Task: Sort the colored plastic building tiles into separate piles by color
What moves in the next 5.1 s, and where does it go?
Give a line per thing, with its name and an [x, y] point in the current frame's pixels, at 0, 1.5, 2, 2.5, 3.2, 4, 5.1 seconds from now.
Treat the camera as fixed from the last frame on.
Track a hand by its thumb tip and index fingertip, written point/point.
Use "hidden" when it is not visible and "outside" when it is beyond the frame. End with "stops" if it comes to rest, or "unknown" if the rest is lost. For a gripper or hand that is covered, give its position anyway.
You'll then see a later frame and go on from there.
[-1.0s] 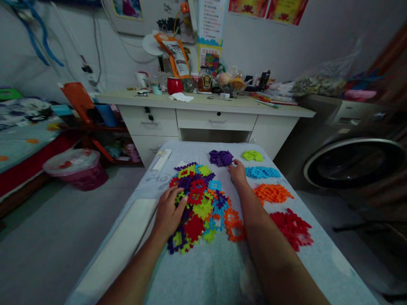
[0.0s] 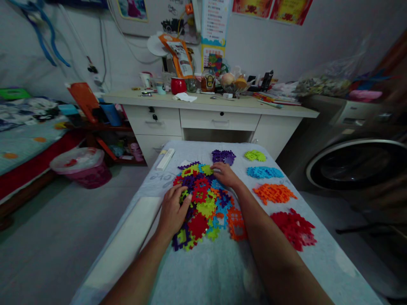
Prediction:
lime green tile: [207, 170] [254, 152] hidden hidden hidden hidden hidden
light blue tile: hidden [206, 168] [206, 168] [206, 168] [206, 170] [275, 168] [265, 174]
right hand: [215, 174]/[211, 169] [257, 151]/[257, 149] unknown

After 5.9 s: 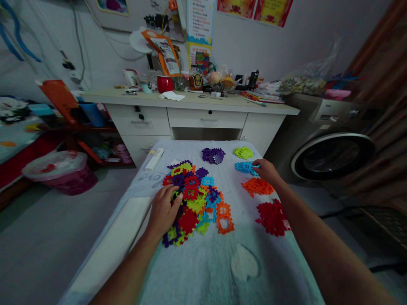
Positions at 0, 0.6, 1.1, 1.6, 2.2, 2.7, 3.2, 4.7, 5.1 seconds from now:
right hand: [254, 169]/[251, 167] [253, 183]/[252, 181] [254, 183]/[253, 181] [252, 184]/[249, 181] [254, 191]/[251, 183] [262, 185]/[259, 182] [265, 177]/[259, 176] [243, 213]/[240, 205] [227, 225]/[223, 212]

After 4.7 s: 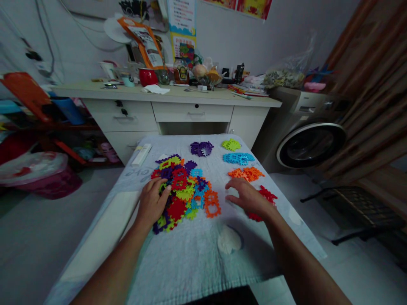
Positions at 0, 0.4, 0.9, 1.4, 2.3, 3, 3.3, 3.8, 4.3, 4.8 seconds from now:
long orange door tile: [212, 203] [212, 200] [248, 170] stops
purple square window tile: [201, 184] [201, 184] [201, 184] [201, 184] [201, 184] [203, 186] [207, 169] [199, 148] [194, 147] hidden
right hand: [228, 198]/[225, 191] [214, 210]/[211, 199] [247, 171]/[246, 171] [255, 170]/[250, 168] [223, 183]/[217, 178] [211, 189]/[204, 188] [212, 170]/[207, 168] [200, 149]/[197, 146] [195, 149]/[192, 146] [195, 164]/[195, 163]

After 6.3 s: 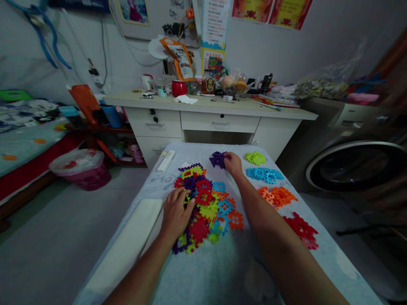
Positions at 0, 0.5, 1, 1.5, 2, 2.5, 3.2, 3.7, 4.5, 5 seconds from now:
small lime green tile: [197, 170] [197, 170] [206, 168] [255, 153] [253, 155] [253, 156] hidden hidden hidden hidden
small purple tile: hidden hidden [198, 167] [198, 167] [198, 167] [198, 167] [198, 167] [200, 162] [217, 154] hidden
right hand: [226, 160]/[222, 156] [200, 172]/[193, 166] [210, 166]/[208, 165] [255, 154]/[258, 151] [256, 154]/[255, 152] [255, 156]/[252, 153] [206, 169]/[199, 166] [203, 164]/[200, 164] [219, 157]/[216, 154] [188, 168]/[186, 166]

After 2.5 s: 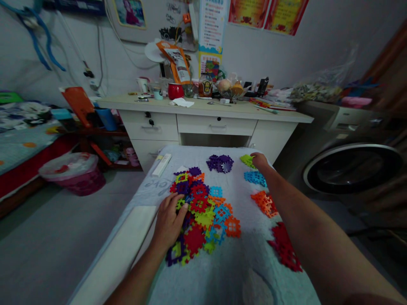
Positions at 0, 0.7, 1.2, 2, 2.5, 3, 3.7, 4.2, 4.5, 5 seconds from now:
small purple tile: [195, 171] [195, 172] [196, 166] [213, 158] hidden hidden hidden hidden hidden hidden
lime green open frame tile: [182, 177] [182, 177] [182, 177] [182, 177] [182, 177] [186, 179] [201, 186] [208, 199] [212, 203] [240, 187]
right hand: [253, 159]/[250, 156] [203, 173]/[196, 171] [199, 168]/[197, 167] [216, 160]/[213, 157] [184, 172]/[182, 171] [188, 179]/[187, 177] [203, 187]/[200, 181] [214, 202]/[208, 196] [219, 204]/[216, 202] [242, 185]/[247, 183]

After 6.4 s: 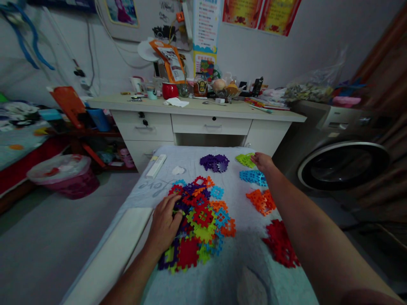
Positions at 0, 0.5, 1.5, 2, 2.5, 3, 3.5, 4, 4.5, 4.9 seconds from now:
small orange lattice tile: hidden hidden [198, 191] [194, 193] [192, 195] [259, 196] [273, 198] [282, 196] [281, 197] [278, 198]
right hand: [253, 157]/[255, 154] [250, 160]/[250, 156] [208, 189]/[203, 185] [204, 195]/[199, 194] [205, 194]/[200, 194] [265, 194]/[262, 192] [282, 199]/[278, 195] [293, 200]/[290, 197] [293, 202]/[288, 198] [289, 205]/[284, 200]

